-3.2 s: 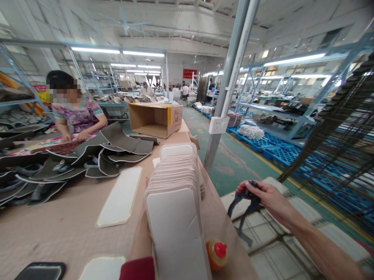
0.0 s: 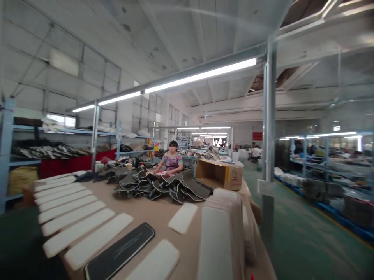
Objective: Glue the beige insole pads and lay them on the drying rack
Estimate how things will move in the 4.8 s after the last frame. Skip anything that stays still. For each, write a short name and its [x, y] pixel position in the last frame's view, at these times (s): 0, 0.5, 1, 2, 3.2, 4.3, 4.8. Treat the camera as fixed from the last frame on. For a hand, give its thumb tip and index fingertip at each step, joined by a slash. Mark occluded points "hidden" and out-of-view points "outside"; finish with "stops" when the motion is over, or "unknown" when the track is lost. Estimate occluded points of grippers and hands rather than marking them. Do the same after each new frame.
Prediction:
dark grey cloth rag: hidden hidden [145, 256] [178, 253] [198, 275] [211, 265] [198, 264]

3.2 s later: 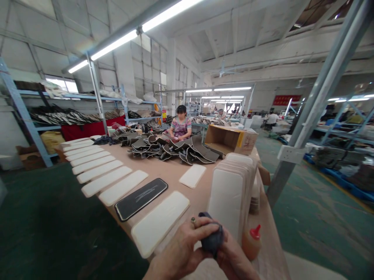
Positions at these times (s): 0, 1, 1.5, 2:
dark grey cloth rag: [212, 236] [223, 223] [211, 224] [184, 205]
left hand: [213, 257]/[221, 229] [212, 277]/[204, 221] [204, 244]/[210, 217] [178, 200]/[182, 195]
right hand: [212, 237]/[203, 220] [223, 225]/[222, 221] [216, 225]/[213, 219] [212, 210]/[205, 201]

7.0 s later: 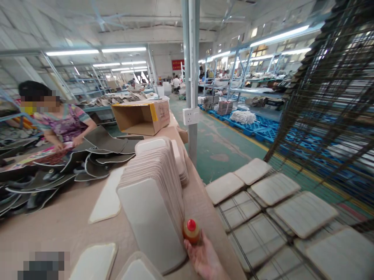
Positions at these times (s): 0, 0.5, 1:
glue bottle with red nozzle: [192, 231] [192, 232] [225, 227]
right hand: [200, 229]/[187, 238] [198, 229]/[189, 234] [234, 228]/[216, 226]

